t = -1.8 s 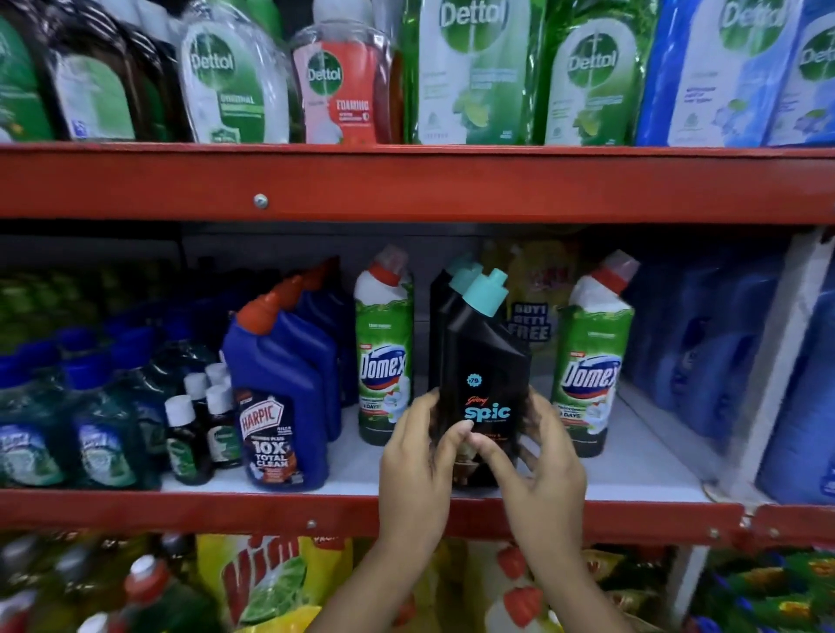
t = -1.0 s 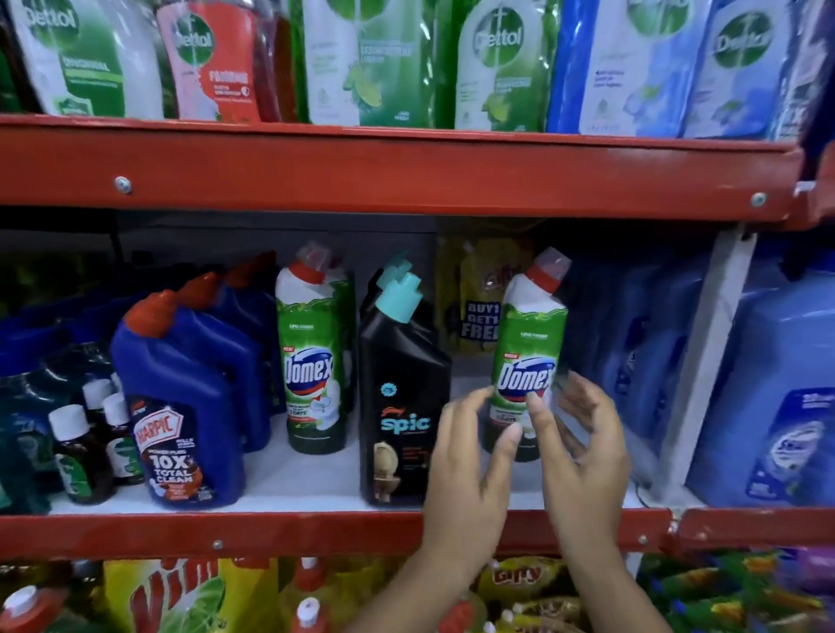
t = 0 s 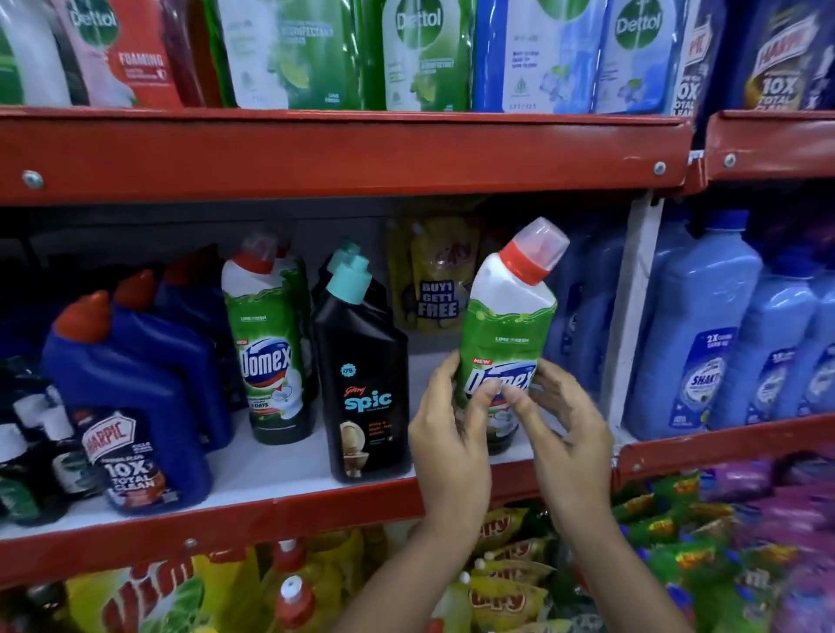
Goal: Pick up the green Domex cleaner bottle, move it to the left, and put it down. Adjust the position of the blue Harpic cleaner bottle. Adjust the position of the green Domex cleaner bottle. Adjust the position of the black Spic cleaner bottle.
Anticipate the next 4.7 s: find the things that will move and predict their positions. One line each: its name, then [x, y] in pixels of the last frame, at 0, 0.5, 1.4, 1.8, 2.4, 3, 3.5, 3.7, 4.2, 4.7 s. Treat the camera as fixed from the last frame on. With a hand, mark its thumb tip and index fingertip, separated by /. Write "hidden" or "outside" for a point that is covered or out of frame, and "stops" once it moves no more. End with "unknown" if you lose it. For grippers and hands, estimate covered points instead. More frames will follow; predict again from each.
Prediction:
green Domex cleaner bottle: [504, 346] [323, 371] [238, 373] [235, 375] [235, 375] [235, 375] [248, 371] stops
left hand: [488, 379]/[471, 350] [296, 421]/[274, 381] [225, 398]/[211, 371] [95, 423]/[74, 405] [98, 451]/[79, 419] [102, 451]/[55, 420] [228, 472]/[217, 411] [231, 472]/[217, 410] [312, 463]/[303, 403] [343, 468]/[317, 396]
right hand: [511, 390]/[524, 356] [335, 433]/[352, 387] [251, 404]/[258, 372] [164, 440]/[174, 399] [142, 443]/[181, 397] [183, 450]/[204, 414] [239, 442]/[275, 398] [244, 445]/[278, 402] [375, 424]/[402, 388] [372, 439]/[399, 389]

